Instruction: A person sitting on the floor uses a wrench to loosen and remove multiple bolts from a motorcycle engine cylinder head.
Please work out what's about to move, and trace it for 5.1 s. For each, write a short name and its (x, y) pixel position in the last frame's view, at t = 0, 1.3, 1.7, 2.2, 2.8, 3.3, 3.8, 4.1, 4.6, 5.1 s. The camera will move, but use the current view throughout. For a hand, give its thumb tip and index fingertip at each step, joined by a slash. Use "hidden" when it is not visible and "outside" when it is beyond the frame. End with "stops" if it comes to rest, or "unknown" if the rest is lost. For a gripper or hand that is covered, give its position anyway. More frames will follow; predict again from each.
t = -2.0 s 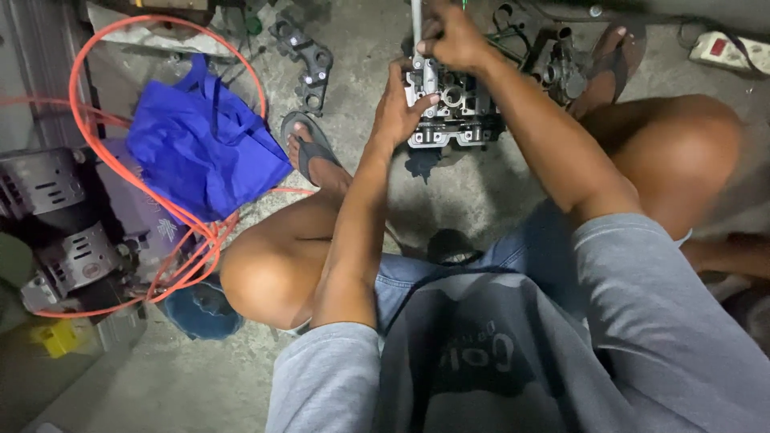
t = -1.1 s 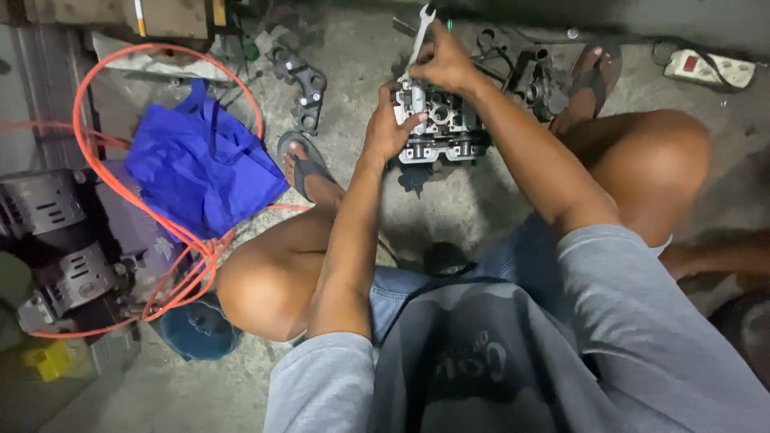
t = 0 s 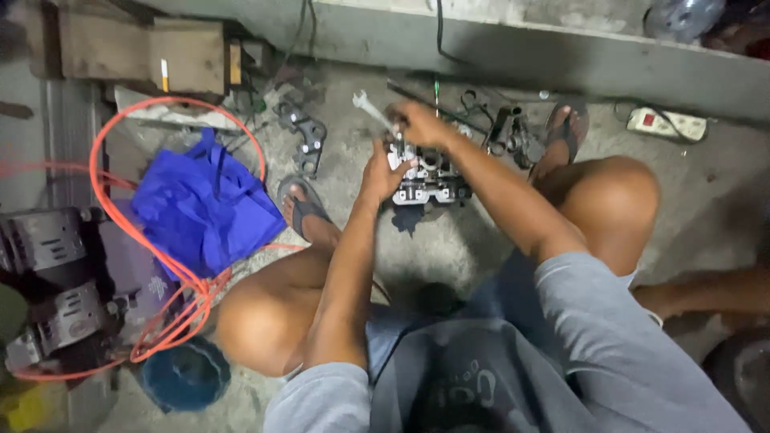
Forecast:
silver combination wrench: (377, 114) (443, 125) (400, 142) (407, 141) (402, 137) (418, 144) (414, 162) (414, 172) (410, 138) (418, 176)
left hand: (415, 162)/(389, 141) (405, 159)/(382, 128) (402, 166)/(382, 140) (402, 176)/(383, 157) (407, 180)/(386, 153) (407, 177)/(387, 152) (406, 177)/(383, 152) (408, 173)/(388, 152) (408, 176)/(386, 156) (409, 173)/(389, 146)
right hand: (394, 128)/(391, 121) (437, 147)/(437, 135) (417, 145)/(402, 135) (424, 145)/(428, 145) (419, 138)/(392, 129) (426, 144)/(416, 129) (430, 167)/(421, 158) (412, 171)/(420, 167) (433, 146)/(402, 123) (416, 176)/(416, 169)

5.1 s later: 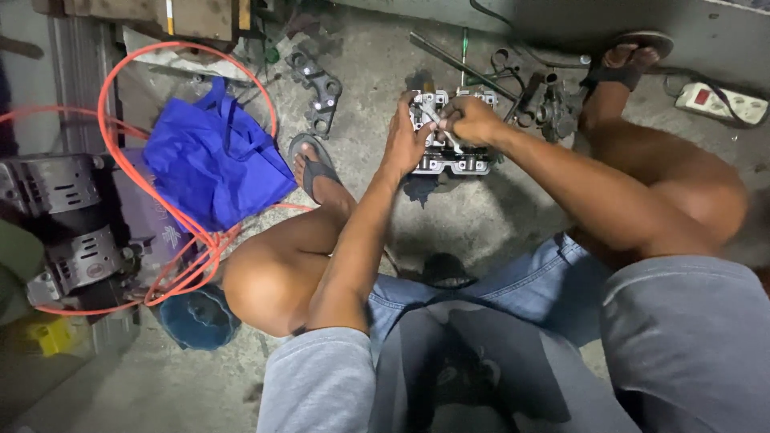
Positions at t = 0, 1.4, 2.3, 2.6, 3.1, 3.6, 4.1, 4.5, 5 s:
silver combination wrench: (442, 126) (443, 109) (445, 122) (447, 89) (427, 80) (441, 139) (439, 132) (439, 131) (432, 86)
right hand: (440, 126)/(440, 119) (457, 115)/(452, 107) (448, 116)/(448, 112) (461, 97)/(451, 77) (429, 77)/(425, 69) (446, 107)/(442, 95) (443, 107)/(442, 100) (439, 120)/(438, 116) (446, 94)/(424, 80)

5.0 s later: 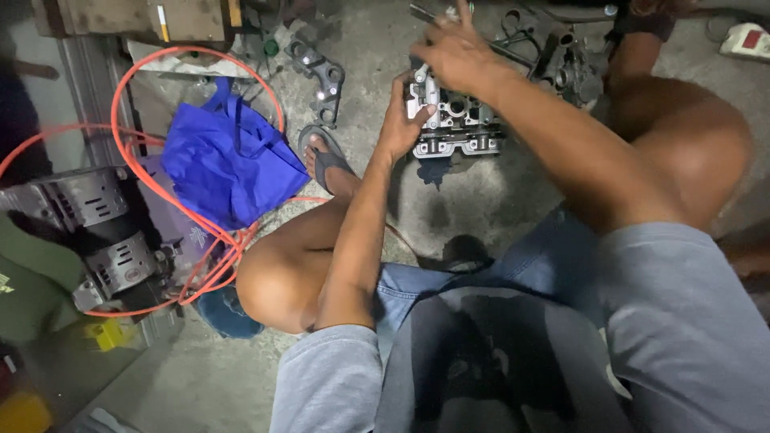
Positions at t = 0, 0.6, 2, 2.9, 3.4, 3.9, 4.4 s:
silver combination wrench: (428, 60) (444, 95) (445, 102) (440, 110) (437, 111) (445, 106) (443, 66)
right hand: (444, 67)/(419, 54) (447, 92)/(438, 74) (445, 106)/(441, 93) (439, 105)/(440, 94) (439, 105)/(440, 93) (449, 104)/(442, 90) (457, 64)/(445, 53)

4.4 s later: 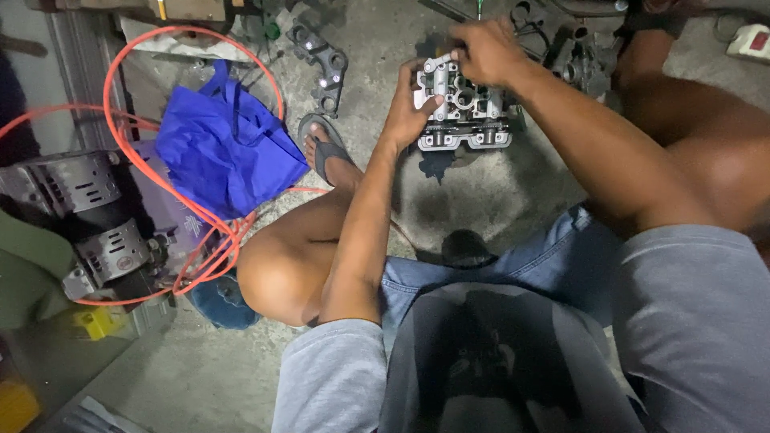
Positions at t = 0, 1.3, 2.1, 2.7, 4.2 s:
silver combination wrench: (452, 57) (449, 101) (456, 59) (450, 88) (453, 93)
right hand: (467, 54)/(454, 43) (451, 92)/(447, 70) (462, 62)/(439, 44) (455, 84)/(448, 78) (456, 86)/(453, 83)

